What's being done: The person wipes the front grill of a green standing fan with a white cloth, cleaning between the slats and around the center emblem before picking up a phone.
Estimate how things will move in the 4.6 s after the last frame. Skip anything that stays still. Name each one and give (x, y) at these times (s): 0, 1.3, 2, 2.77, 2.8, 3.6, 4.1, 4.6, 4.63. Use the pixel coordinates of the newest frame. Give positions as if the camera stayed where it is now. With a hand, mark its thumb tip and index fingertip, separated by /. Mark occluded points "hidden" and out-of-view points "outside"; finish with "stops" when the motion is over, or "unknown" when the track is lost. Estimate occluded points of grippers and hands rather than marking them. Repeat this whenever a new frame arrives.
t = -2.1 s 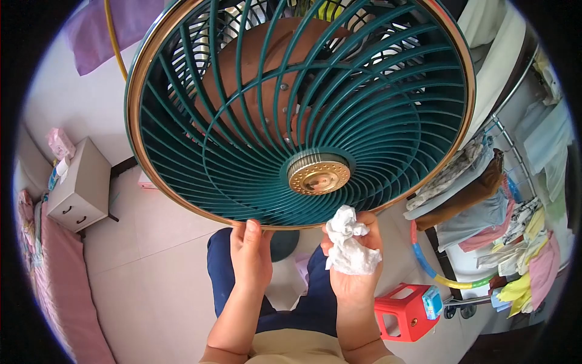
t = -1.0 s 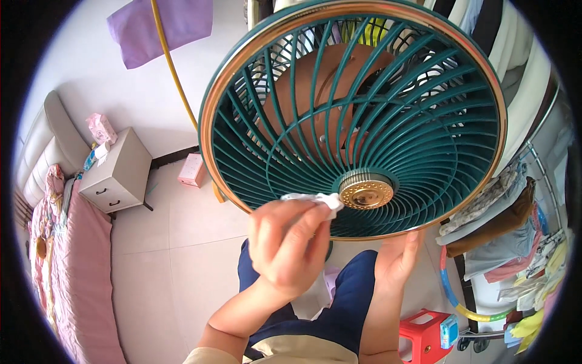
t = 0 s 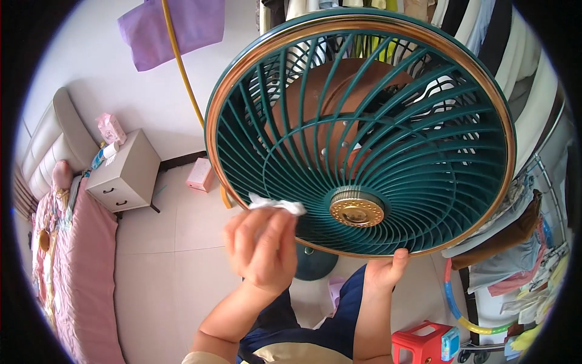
crumpled white cloth: (276, 206) (282, 209) (280, 203) (243, 193) (244, 193) (238, 181) (205, 173) (236, 189) (236, 189)
left hand: (284, 219)/(283, 214) (281, 227)/(292, 212) (281, 220)/(284, 208) (251, 208)/(257, 197) (253, 212)/(260, 200) (244, 192)/(243, 191) (224, 180)/(215, 172) (250, 192)/(248, 196) (247, 189)/(244, 194)

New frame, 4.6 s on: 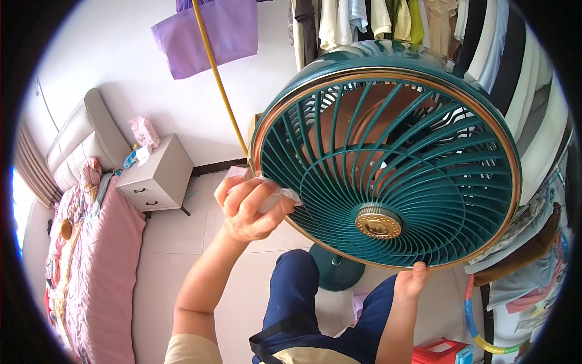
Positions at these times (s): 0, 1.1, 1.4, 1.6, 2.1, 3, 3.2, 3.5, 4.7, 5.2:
crumpled white cloth: (277, 196) (339, 222) (300, 188) (315, 199) (307, 207) (304, 175) (297, 175) (352, 187) (320, 154) (316, 166)
left hand: (288, 196)/(286, 200) (364, 267)/(356, 232) (323, 230)/(299, 189) (329, 230)/(329, 207) (303, 223)/(311, 214) (301, 198)/(302, 190) (290, 194)/(297, 190) (341, 212)/(352, 196) (310, 173)/(320, 161) (305, 184)/(314, 170)
right hand: (417, 268)/(431, 238) (412, 268)/(433, 237) (409, 268)/(433, 238) (410, 267)/(431, 237) (411, 265)/(438, 237) (406, 264)/(432, 235) (403, 263)/(430, 234) stops

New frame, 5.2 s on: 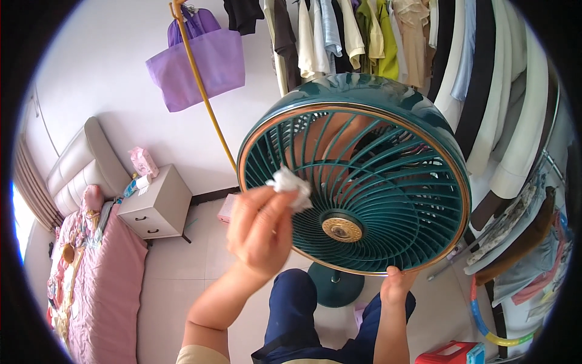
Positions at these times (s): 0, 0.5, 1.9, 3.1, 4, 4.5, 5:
crumpled white cloth: (291, 187) (305, 208) (319, 231) (273, 210) (301, 232) (278, 216) (321, 231)
left hand: (284, 204)/(288, 191) (293, 219)/(299, 208) (313, 240)/(318, 232) (272, 221)/(273, 215) (299, 245)/(301, 242) (273, 227)/(278, 220) (320, 240)/(319, 233)
right hand: (385, 270)/(416, 238) (387, 271)/(416, 239) (389, 270)/(415, 239) (394, 271)/(418, 246) (397, 279)/(418, 250) (396, 277)/(417, 249) (402, 275)/(420, 249)

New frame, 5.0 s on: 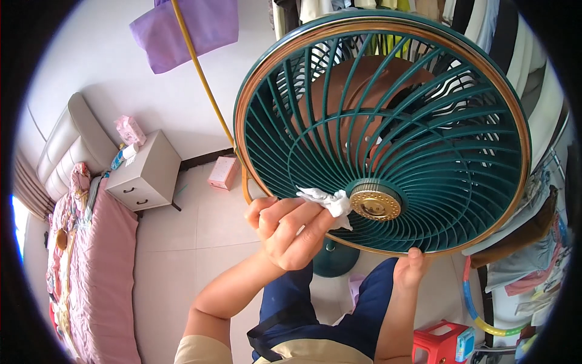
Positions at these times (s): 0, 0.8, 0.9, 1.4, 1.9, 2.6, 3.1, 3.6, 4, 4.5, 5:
crumpled white cloth: (329, 205) (322, 213) (317, 207) (306, 207) (282, 195) (307, 207) (334, 219) (301, 211) (340, 216) (288, 205) (301, 248)
left hand: (326, 215)/(328, 208) (321, 223)/(324, 216) (313, 214)/(315, 211) (303, 214)/(307, 210) (277, 202)/(281, 197) (301, 214)/(305, 207) (324, 225)/(333, 220) (291, 218)/(297, 216) (337, 227)/(339, 219) (284, 211)/(287, 206) (290, 247)/(293, 225)
right hand: (409, 254)/(428, 227) (403, 262)/(427, 229) (403, 256)/(427, 227) (397, 256)/(422, 228) (394, 256)/(426, 225) (405, 255)/(428, 223) (402, 255)/(425, 225) (402, 258)/(423, 228) (407, 258)/(427, 225) (405, 255)/(429, 226) (422, 252)/(434, 226)

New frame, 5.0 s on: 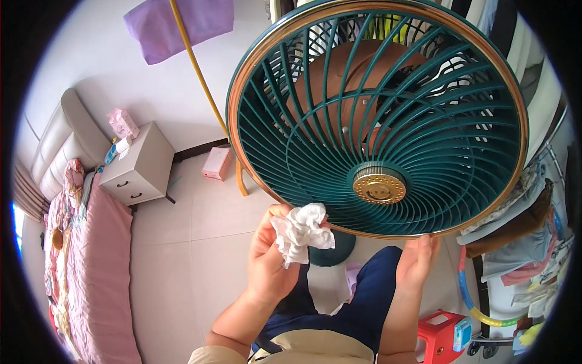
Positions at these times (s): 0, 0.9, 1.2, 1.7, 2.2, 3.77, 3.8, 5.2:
crumpled white cloth: (302, 233) (417, 249) (490, 189) (449, 146) (462, 145) (492, 149) (488, 147) (489, 154)
left hand: (291, 232)/(293, 210) (303, 235)/(267, 215) (274, 192)/(252, 163) (285, 194)/(284, 168) (296, 202)/(289, 169) (280, 199)/(280, 174) (280, 201)/(281, 175) (282, 208)/(280, 183)
right hand: (421, 237)/(432, 212) (418, 253)/(433, 236) (485, 206)/(501, 192) (450, 162)/(463, 138) (460, 154)/(476, 139) (486, 166)/(502, 160) (483, 162)/(499, 155) (489, 163)/(502, 137)

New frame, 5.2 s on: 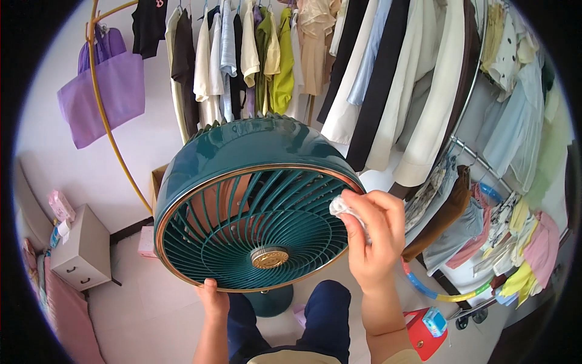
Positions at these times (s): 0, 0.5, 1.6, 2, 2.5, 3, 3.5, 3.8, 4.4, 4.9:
crumpled white cloth: (343, 207) (339, 205) (326, 208) (323, 219) (366, 215) (356, 214) (335, 211) (358, 208) (356, 208) (345, 232)
right hand: (346, 213)/(353, 190) (345, 210)/(346, 199) (324, 223)/(326, 214) (336, 229)/(328, 225) (373, 223)/(370, 213) (357, 216)/(362, 209) (333, 220)/(339, 210) (362, 214)/(366, 206) (359, 212)/(363, 205) (357, 227)/(353, 221)

